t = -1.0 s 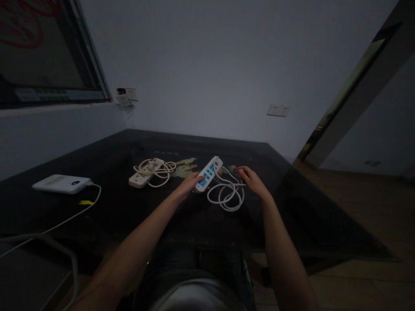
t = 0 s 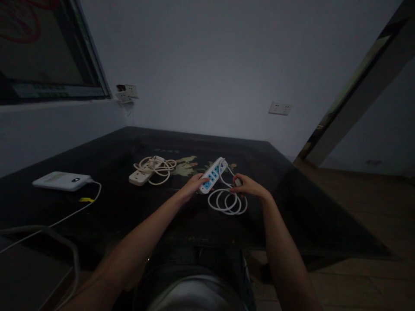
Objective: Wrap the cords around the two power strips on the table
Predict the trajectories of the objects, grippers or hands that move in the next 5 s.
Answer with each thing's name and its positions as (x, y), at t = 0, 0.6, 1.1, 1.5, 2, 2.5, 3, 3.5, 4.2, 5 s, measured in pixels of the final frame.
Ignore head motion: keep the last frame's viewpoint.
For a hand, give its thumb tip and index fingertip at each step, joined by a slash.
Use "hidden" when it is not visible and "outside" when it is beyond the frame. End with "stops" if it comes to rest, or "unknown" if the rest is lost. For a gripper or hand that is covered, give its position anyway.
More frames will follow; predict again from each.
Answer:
white power strip with blue sockets and cord: (213, 175) (212, 174) (210, 169) (210, 170) (209, 169) (207, 167) (206, 161) (213, 166) (212, 168) (216, 170)
left hand: (210, 179)/(211, 178) (209, 177)/(209, 175) (207, 173)/(207, 172) (207, 174)/(207, 172) (206, 173)/(207, 171) (205, 171)/(206, 169) (201, 166)/(199, 160) (205, 168)/(211, 158) (211, 182)/(210, 165) (211, 179)/(212, 175)
right hand: (229, 191)/(234, 183) (231, 191)/(231, 184) (230, 184)/(234, 177) (231, 188)/(236, 175) (234, 189)/(233, 179) (237, 183)/(235, 177) (242, 181)/(241, 180) (241, 183)/(241, 179) (249, 166)/(251, 166) (264, 154)/(264, 150)

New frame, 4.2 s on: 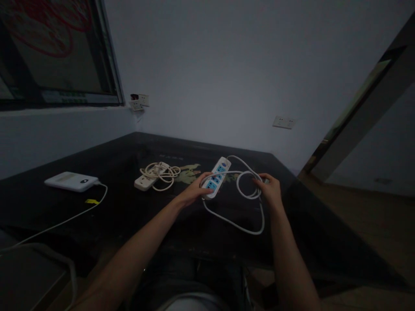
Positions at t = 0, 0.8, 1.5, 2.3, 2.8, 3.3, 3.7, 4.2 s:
white power strip with blue sockets and cord: (217, 177) (220, 180) (208, 186) (199, 183) (191, 182) (190, 189) stops
left hand: (215, 192)/(215, 174) (215, 189)/(216, 184) (203, 193)/(203, 184) (195, 191)/(197, 187) (188, 190)/(189, 182) (185, 190)/(185, 193) (183, 192)/(181, 185) (184, 193)/(181, 186)
right hand: (253, 178)/(255, 178) (269, 167)/(268, 163) (261, 177)/(260, 174) (242, 185)/(237, 187) (244, 198)/(246, 193) (278, 213)/(283, 209) (311, 230)/(312, 225) (350, 255)/(341, 248)

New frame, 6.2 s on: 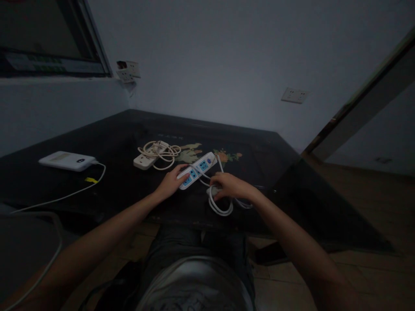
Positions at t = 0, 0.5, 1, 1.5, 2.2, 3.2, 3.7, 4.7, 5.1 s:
left hand: (190, 174)/(188, 166) (189, 174)/(189, 166) (189, 174)/(188, 167) (190, 174)/(188, 167) (187, 170)/(187, 167) (186, 168)/(187, 168) (186, 169)/(187, 168) (187, 180)/(191, 169) (197, 179)/(192, 163)
right hand: (214, 199)/(210, 188) (211, 190)/(201, 182) (223, 193)/(212, 197) (222, 233)/(218, 214) (261, 252)/(256, 248) (283, 246)/(282, 248) (230, 230)/(217, 207) (241, 205)/(236, 184) (247, 190)/(244, 185)

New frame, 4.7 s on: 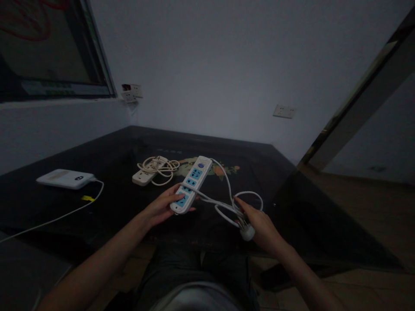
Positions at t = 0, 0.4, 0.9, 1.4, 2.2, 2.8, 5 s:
white power strip with blue sockets and cord: (192, 184) (199, 180) (210, 186) (216, 188) (215, 192) (216, 194) (219, 191)
left hand: (185, 196)/(189, 185) (195, 195)/(190, 179) (189, 204)/(197, 189) (189, 202)/(204, 195) (194, 203)/(210, 200) (195, 204)/(210, 200) unknown
right hand: (240, 221)/(234, 199) (244, 205)/(241, 200) (236, 201)/(231, 199) (232, 199)/(234, 214) (230, 206)/(226, 183) (238, 200)/(227, 186) (169, 177)/(154, 176)

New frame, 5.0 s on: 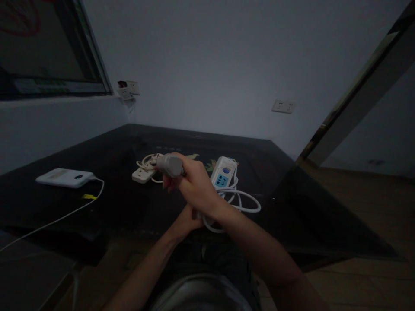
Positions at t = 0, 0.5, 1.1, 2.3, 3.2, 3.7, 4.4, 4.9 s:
white power strip with blue sockets and cord: (218, 186) (217, 189) (212, 206) (197, 188) (185, 167) (181, 165) (187, 173) (176, 173)
right hand: (168, 172)/(153, 172) (172, 156)/(161, 158) (196, 159)/(209, 163) (200, 179)/(198, 182) (191, 174)/(192, 168) (188, 176)/(184, 176) (200, 176)/(197, 177) (194, 182)/(193, 182)

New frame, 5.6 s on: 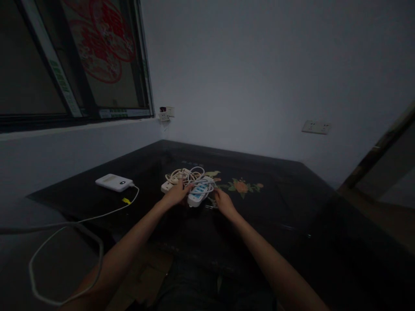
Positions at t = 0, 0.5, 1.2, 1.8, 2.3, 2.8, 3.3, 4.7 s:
left hand: (193, 186)/(188, 182) (250, 200)/(244, 213) (248, 204)/(243, 219) (247, 205)/(241, 220) stops
right hand: (216, 194)/(211, 191) (243, 189)/(231, 195) (236, 198)/(229, 203) stops

